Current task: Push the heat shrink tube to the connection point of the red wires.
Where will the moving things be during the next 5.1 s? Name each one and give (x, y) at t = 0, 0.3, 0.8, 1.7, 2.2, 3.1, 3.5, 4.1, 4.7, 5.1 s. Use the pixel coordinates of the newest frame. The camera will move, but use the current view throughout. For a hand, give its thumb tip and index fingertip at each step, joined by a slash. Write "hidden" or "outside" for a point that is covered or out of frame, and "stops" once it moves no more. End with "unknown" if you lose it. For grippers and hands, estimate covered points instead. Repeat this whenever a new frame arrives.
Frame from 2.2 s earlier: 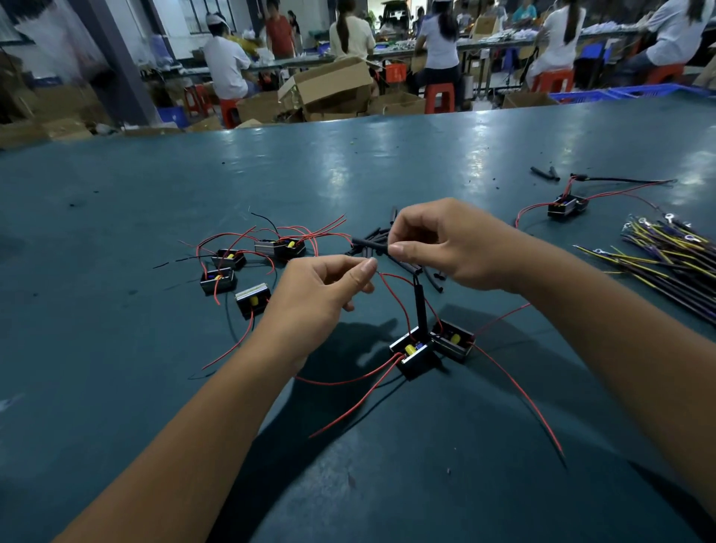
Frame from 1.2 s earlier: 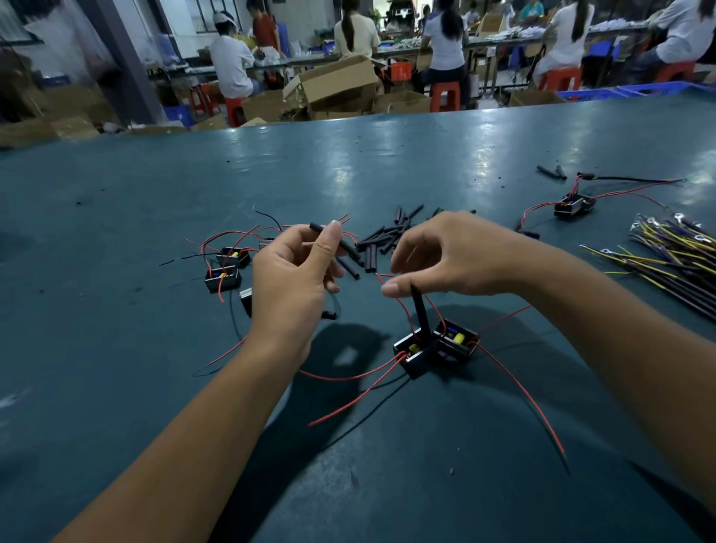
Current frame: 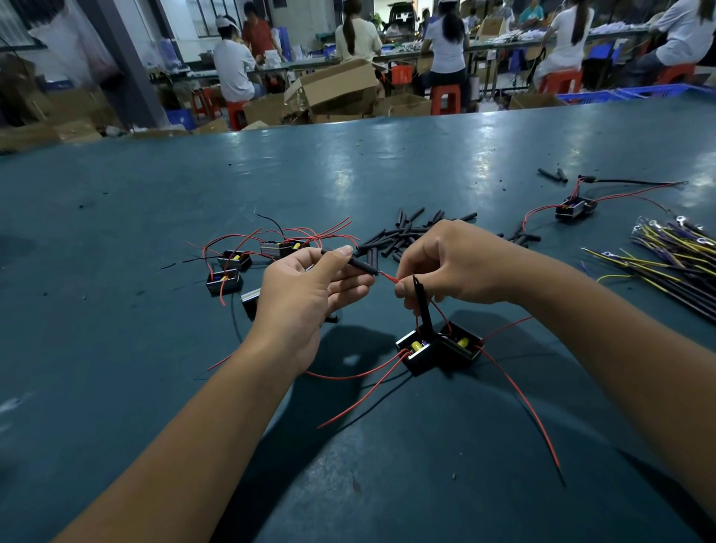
black heat shrink tube: (357, 263) (357, 263) (359, 265) (357, 266) (360, 266) (367, 267) (377, 272) (394, 288) (406, 294) (414, 295)
left hand: (350, 249)/(343, 261) (351, 248)/(344, 259) (357, 250)/(346, 265) (352, 247)/(344, 265) (353, 246)/(345, 264) (366, 254)/(358, 266) (376, 259)/(364, 271) (405, 285)/(387, 297) (420, 307)/(402, 315) (426, 311)/(427, 308)
right hand: (396, 286)/(401, 294) (393, 286)/(398, 294) (393, 287)/(398, 295) (394, 287)/(403, 295) (396, 288)/(405, 295) (395, 287)/(402, 296) (410, 303)/(417, 315) (416, 311)/(421, 322) (423, 322)/(427, 325) (419, 271)/(412, 271)

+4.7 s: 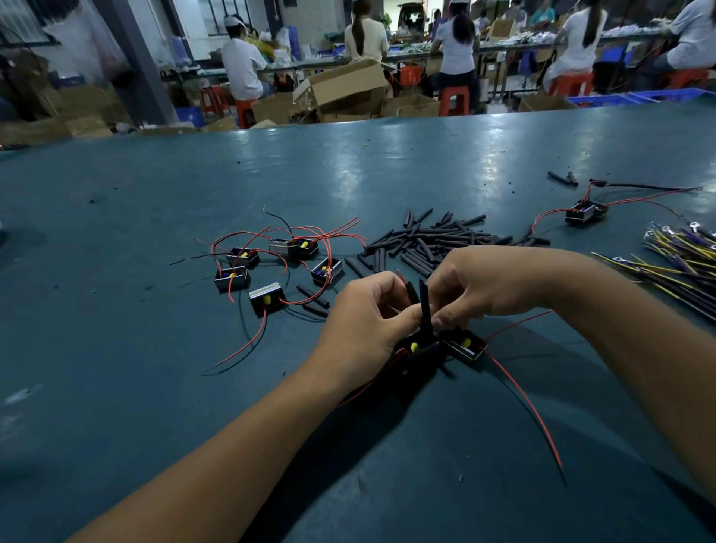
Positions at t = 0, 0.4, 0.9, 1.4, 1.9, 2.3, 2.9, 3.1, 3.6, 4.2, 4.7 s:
black heat shrink tube: (413, 296) (420, 297) (431, 301) (436, 304) (392, 321) (415, 309) (423, 309) (422, 309) (422, 311) (437, 320) (447, 314)
wired pair of black modules: (443, 347) (444, 347) (443, 348) (441, 348) (437, 350) (439, 352) (438, 353) (437, 355) (436, 357) (451, 363) (458, 361)
left hand: (427, 309)/(409, 317) (433, 313)/(433, 310) (436, 317)/(437, 320) (439, 318)/(438, 321) (431, 320)/(433, 329) (419, 311)/(428, 316) (438, 321)/(435, 335) (437, 320)/(437, 334) (436, 324)/(433, 337) (448, 334)/(443, 344) (453, 322)/(448, 328)
right hand: (430, 324)/(433, 328) (426, 273)/(420, 273) (436, 271)/(443, 276) (451, 271)/(461, 279) (403, 317)/(391, 311) (429, 277)/(439, 282) (445, 275)/(462, 280) (449, 274)/(465, 281) (451, 275)/(463, 281) (491, 266)/(500, 274) (640, 268)/(655, 275)

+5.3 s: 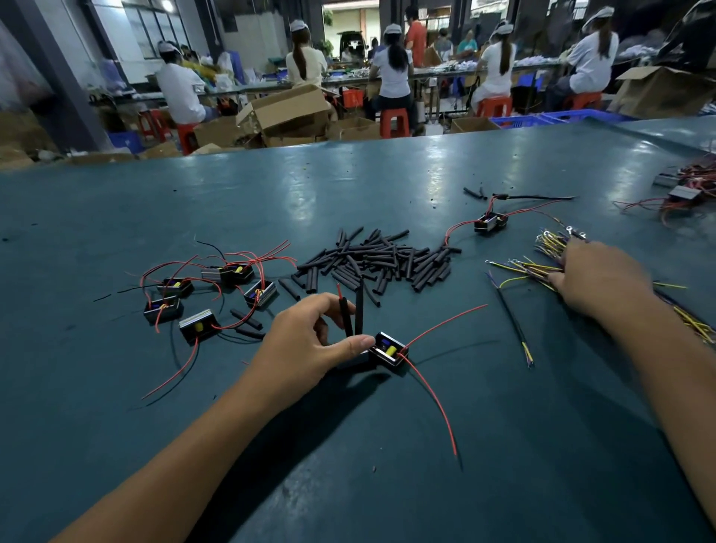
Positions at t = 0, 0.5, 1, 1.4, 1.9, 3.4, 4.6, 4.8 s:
black heat shrink tube: (346, 317) (345, 321) (351, 305) (342, 295) stops
wired pair of black modules: (374, 353) (371, 355) (376, 338) (371, 327) stops
black-sleeved cable with yellow and purple wires: hidden hidden (514, 209) (458, 267) (429, 293) (384, 317) (384, 308) (382, 307)
left hand: (373, 341)/(356, 316) (359, 359)/(347, 328) (366, 342)/(353, 322) (378, 323)/(370, 327) (411, 368)/(410, 377) (372, 320)/(364, 347) (383, 318)/(382, 316) (373, 312)/(375, 314)
right hand: (550, 272)/(570, 264) (578, 267)/(579, 260) (515, 216)/(520, 213) (465, 237)/(465, 241) (432, 264)/(428, 270) (393, 316)/(393, 325) (390, 314)/(385, 319) (390, 312)/(383, 321)

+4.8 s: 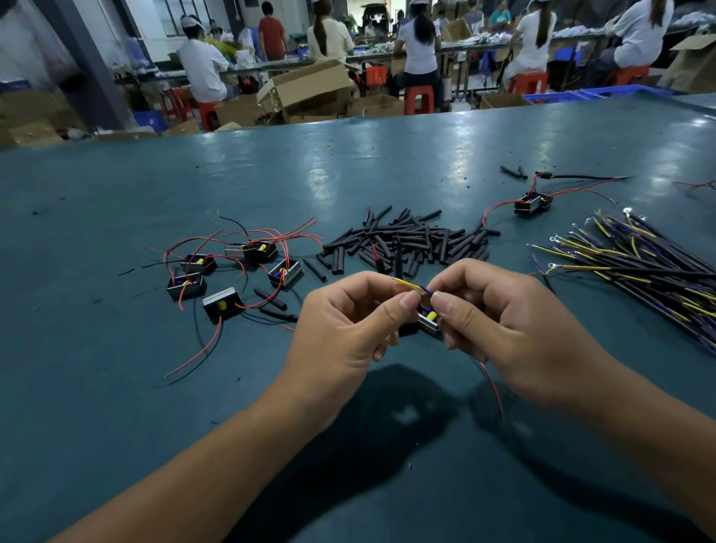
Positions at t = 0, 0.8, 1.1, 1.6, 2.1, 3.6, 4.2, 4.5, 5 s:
black-sleeved cable with yellow and purple wires: (426, 293) (458, 307) (458, 293) (466, 317) (466, 332) (466, 284) (464, 312) (465, 312) (457, 286)
left hand: (416, 299)/(418, 300) (433, 321)/(436, 325) (429, 309)/(433, 313) (432, 323)/(449, 361) (422, 338)/(432, 363) (421, 311)/(444, 344) (423, 322)/(433, 354) (429, 340)/(440, 365) (415, 305)/(427, 326)
right hand: (436, 299)/(427, 309) (438, 319)/(449, 325) (439, 295)/(454, 315) (437, 335)/(444, 338) (436, 339)/(434, 336) (449, 294)/(459, 309) (439, 325)/(446, 329) (439, 321)/(445, 329) (445, 293)/(450, 307)

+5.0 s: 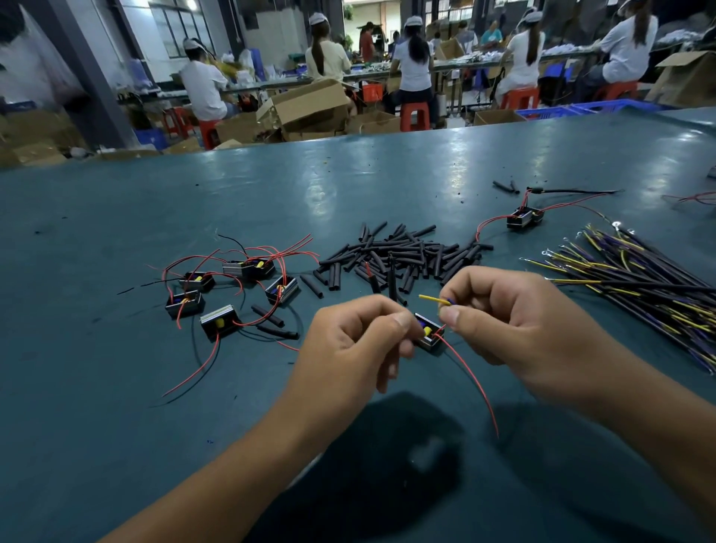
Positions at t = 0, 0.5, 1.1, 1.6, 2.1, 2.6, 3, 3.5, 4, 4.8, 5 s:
black-sleeved cable with yellow and purple wires: (450, 303) (467, 339) (444, 307) (428, 321) (445, 319) (452, 328) (466, 325) (468, 333) (461, 318) (463, 352) (465, 346)
left hand: (409, 323)/(422, 342) (420, 315)/(425, 315) (412, 312)/(405, 330) (422, 317)/(417, 330) (420, 319)/(427, 335) (427, 337)/(434, 346) (416, 327)/(412, 338) (432, 358)/(432, 365) (422, 331)/(416, 339) (418, 368)/(429, 397) (415, 358)/(415, 388)
right hand: (439, 311)/(443, 324) (430, 318)/(434, 328) (442, 315)/(435, 304) (423, 331)/(429, 314) (423, 323)/(429, 332) (429, 337)/(442, 343) (431, 334)/(442, 343) (437, 351)/(448, 349) (448, 335)/(452, 349) (443, 363)/(438, 355) (433, 359)/(442, 359)

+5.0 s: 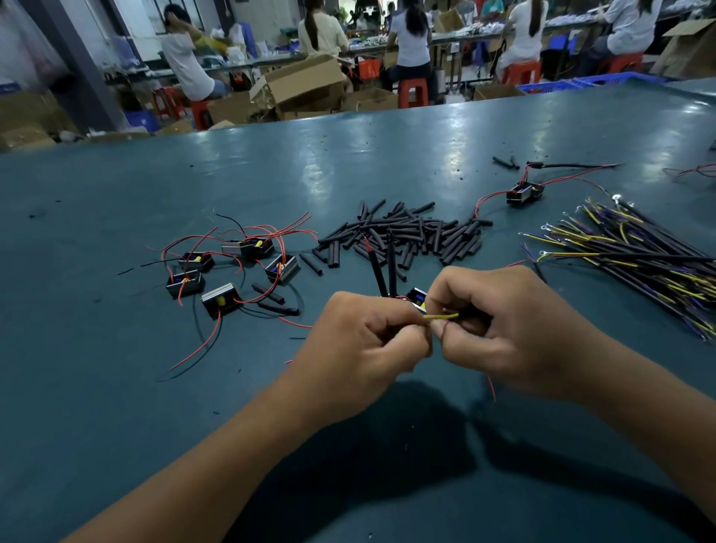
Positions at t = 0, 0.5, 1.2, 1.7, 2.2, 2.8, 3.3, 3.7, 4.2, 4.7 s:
black-sleeved cable with yellow and purple wires: (462, 315) (462, 307) (455, 324) (436, 302) (452, 324) (452, 322) (441, 297) (450, 317) (451, 323) (455, 318)
left hand: (413, 328)/(412, 357) (404, 321)/(432, 367) (417, 336)/(415, 368) (406, 322)/(399, 352) (407, 322)/(414, 359) (405, 330)/(400, 362) (391, 301)/(380, 326) (407, 320)/(413, 358) (409, 327)/(406, 353) (400, 326)/(391, 342)
right hand: (431, 328)/(439, 327) (430, 317)/(437, 320) (434, 338)/(431, 333) (419, 318)/(433, 333) (438, 331)/(428, 331) (425, 339)/(428, 336) (422, 314)/(432, 326) (425, 330)/(424, 328) (433, 336)/(426, 333) (424, 329)/(429, 334)

